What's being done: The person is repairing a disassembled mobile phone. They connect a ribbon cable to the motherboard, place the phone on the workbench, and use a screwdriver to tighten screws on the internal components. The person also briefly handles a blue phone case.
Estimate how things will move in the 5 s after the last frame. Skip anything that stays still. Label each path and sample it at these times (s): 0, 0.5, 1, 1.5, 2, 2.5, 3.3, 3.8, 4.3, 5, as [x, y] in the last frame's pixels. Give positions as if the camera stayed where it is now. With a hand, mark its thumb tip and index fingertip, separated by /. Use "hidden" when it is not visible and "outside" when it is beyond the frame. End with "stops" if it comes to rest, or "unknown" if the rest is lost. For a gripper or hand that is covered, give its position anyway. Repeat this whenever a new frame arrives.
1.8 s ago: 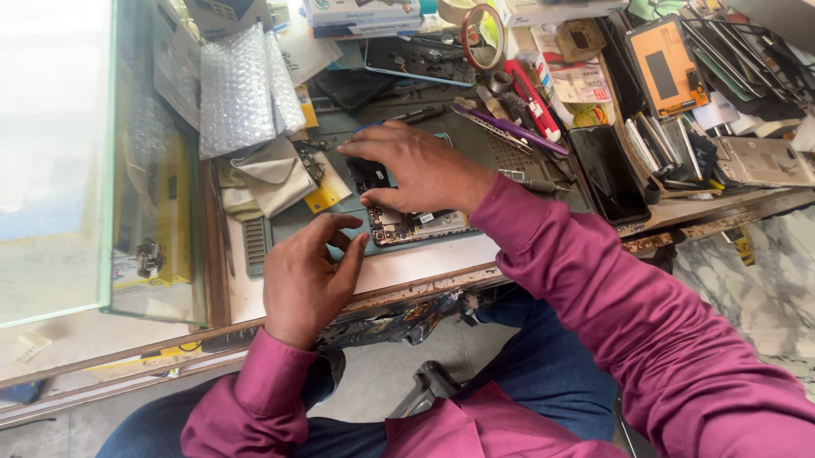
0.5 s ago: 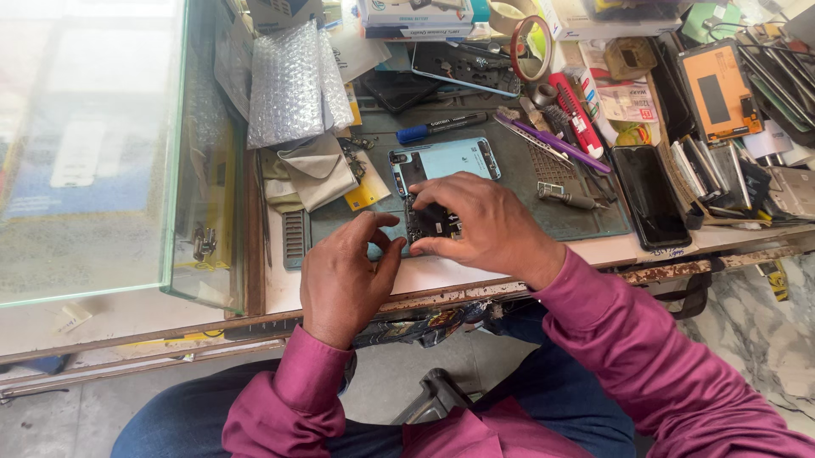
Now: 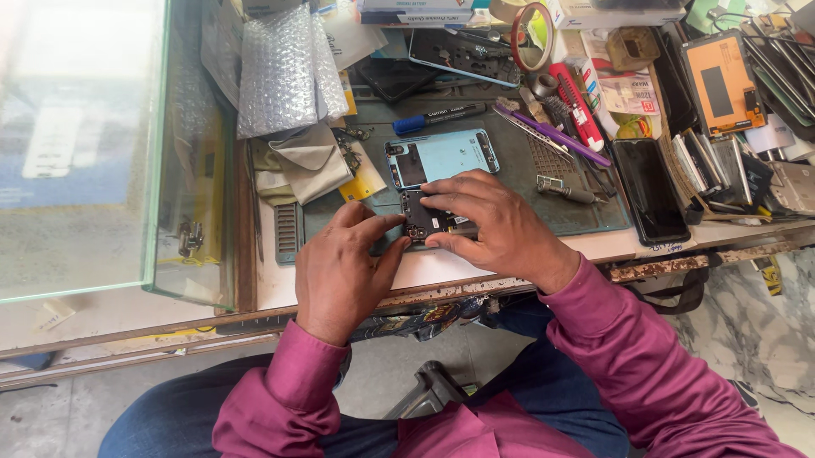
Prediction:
silver precision screwdriver: [569, 192] [569, 192] [569, 192] [569, 192] [569, 192] [569, 192] [566, 194] [536, 114] [483, 112] [486, 119]
left hand: [403, 239]/[401, 219] [398, 241]/[399, 221] [400, 238]/[401, 220] [405, 236]/[401, 215] [402, 231]/[402, 211] [405, 231]/[406, 214] [413, 229]/[419, 213] [415, 225]/[412, 218] [427, 238]/[424, 206] [432, 245]/[426, 206]
right hand: [430, 245]/[427, 201] [437, 246]/[425, 201] [439, 246]/[426, 206] [430, 245]/[423, 212] [430, 238]/[423, 214] [432, 236]/[415, 209] [569, 205]/[567, 181] [520, 135]/[522, 113] [468, 140]/[475, 70] [475, 143]/[486, 82]

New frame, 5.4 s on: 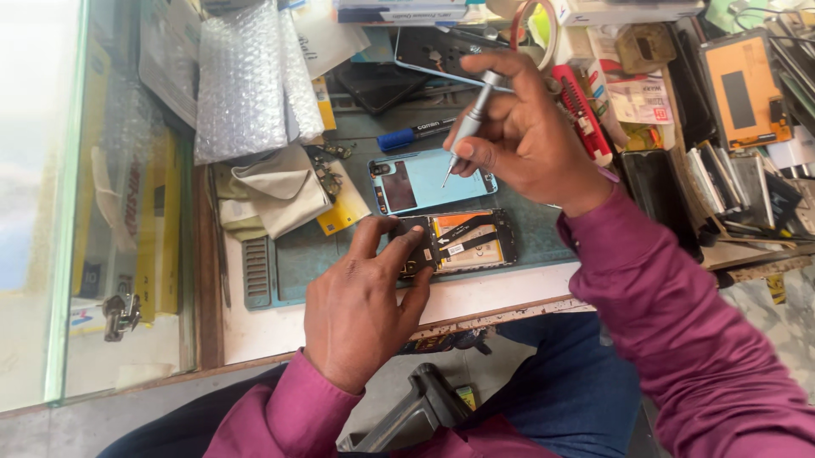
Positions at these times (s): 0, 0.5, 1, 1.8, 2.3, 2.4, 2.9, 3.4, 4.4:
silver precision screwdriver: [470, 123] [437, 150] [436, 159] [439, 154] [440, 155] [441, 159] [436, 186] [438, 185] [436, 193]
left hand: [425, 269]/[419, 232] [427, 273]/[421, 238] [424, 274]/[420, 237] [424, 274]/[420, 238] [424, 275]/[417, 240] [426, 272]/[409, 243] [408, 258]/[397, 251] [404, 258]/[397, 254] [402, 254]/[400, 252]
right hand: [464, 148]/[473, 64] [433, 183]/[426, 111] [428, 185]/[426, 128] [430, 183]/[430, 128] [432, 181]/[432, 124] [436, 186]/[434, 127] [436, 220]/[437, 166] [439, 218]/[438, 163] [434, 224]/[427, 174]

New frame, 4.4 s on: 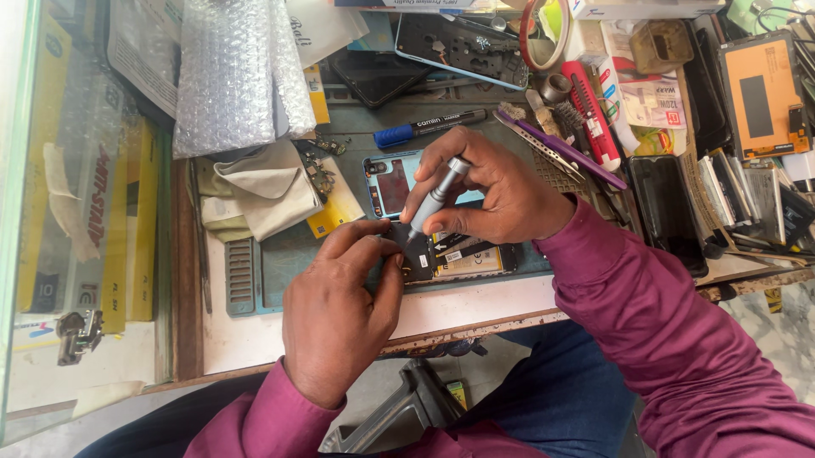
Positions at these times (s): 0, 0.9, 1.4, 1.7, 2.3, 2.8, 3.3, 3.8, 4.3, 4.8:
silver precision screwdriver: [434, 198] [435, 193] [435, 195] [434, 198] [432, 195] [441, 188] [446, 181] [444, 186] stops
left hand: [397, 259]/[394, 256] [388, 256]/[391, 249] [387, 255]/[389, 251] [384, 255]/[386, 250] [382, 253]/[387, 248] [398, 260]/[392, 240] [412, 270]/[417, 232] stops
right hand: [431, 228]/[425, 175] [433, 217]/[445, 173] [434, 219]/[446, 177] [436, 221]/[447, 183] [430, 219]/[436, 166] [442, 209]/[450, 147] [438, 208]/[440, 156] [437, 210]/[440, 163] [434, 212]/[411, 161] [433, 216]/[409, 152]

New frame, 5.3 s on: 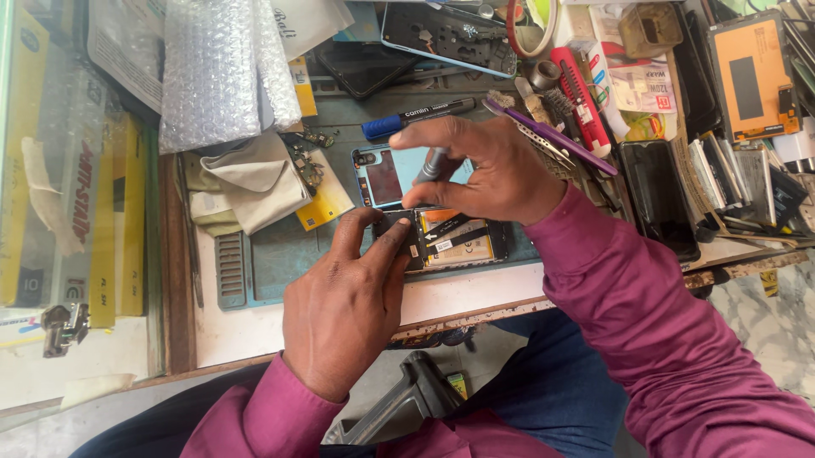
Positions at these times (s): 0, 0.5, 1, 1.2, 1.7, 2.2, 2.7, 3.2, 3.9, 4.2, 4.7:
silver precision screwdriver: [432, 169] [432, 175] [426, 176] [426, 174] [423, 178] [468, 102] [456, 106] [456, 108] [448, 120] [455, 119] [441, 179]
left hand: [404, 259]/[405, 222] [403, 260]/[404, 223] [400, 261]/[406, 225] [401, 260]/[405, 223] [401, 262]/[405, 224] [400, 262]/[401, 224] [399, 260]/[402, 225] [399, 259]/[402, 224] [399, 261]/[403, 224] [401, 260]/[402, 226] [402, 260]/[397, 241]
right hand: [414, 204]/[395, 137] [418, 201]/[392, 130] [416, 213]/[387, 138] [413, 207]/[389, 134] [412, 211]/[386, 139] [445, 122]/[464, 46] [433, 131]/[445, 48] [432, 136]/[449, 53] [430, 139]/[442, 75] [437, 139]/[455, 72] [434, 216]/[427, 147]

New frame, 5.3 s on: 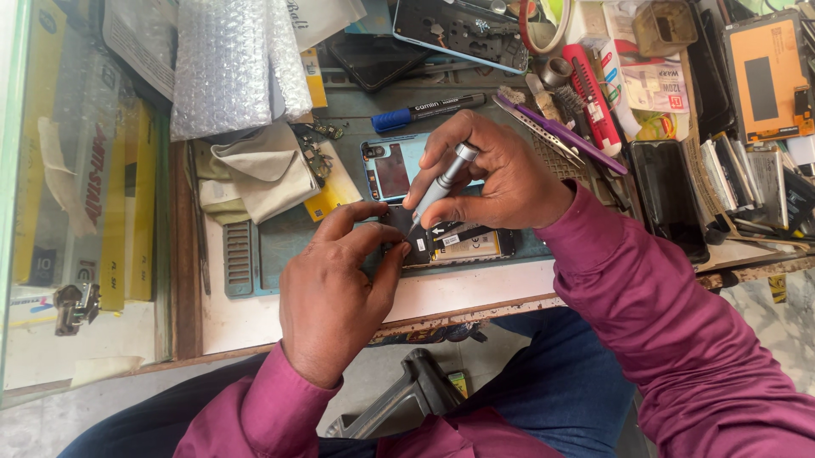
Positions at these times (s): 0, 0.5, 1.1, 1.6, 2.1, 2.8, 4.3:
silver precision screwdriver: [439, 187] [435, 188] [459, 176] [448, 217] [439, 241] [451, 239] [441, 240]
right hand: [431, 221]/[429, 163] [428, 219]/[427, 167] [447, 211]/[447, 141] [436, 250]/[419, 201] [448, 261]/[407, 234] [439, 275]/[413, 244] [439, 277]/[404, 238]

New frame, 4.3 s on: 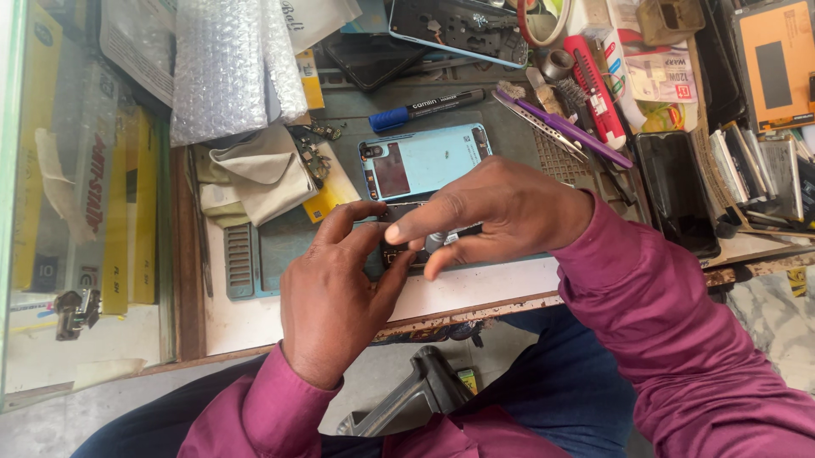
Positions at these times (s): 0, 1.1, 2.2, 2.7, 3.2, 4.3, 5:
silver precision screwdriver: [441, 239] [473, 157] [472, 94] [473, 95] [445, 166] [437, 183] [442, 172]
right hand: [439, 276]/[403, 238] [453, 188]/[445, 110] [454, 106]/[477, 35] [451, 105]/[477, 45] [447, 183]/[446, 119] [432, 207]/[427, 158] [438, 191]/[442, 127]

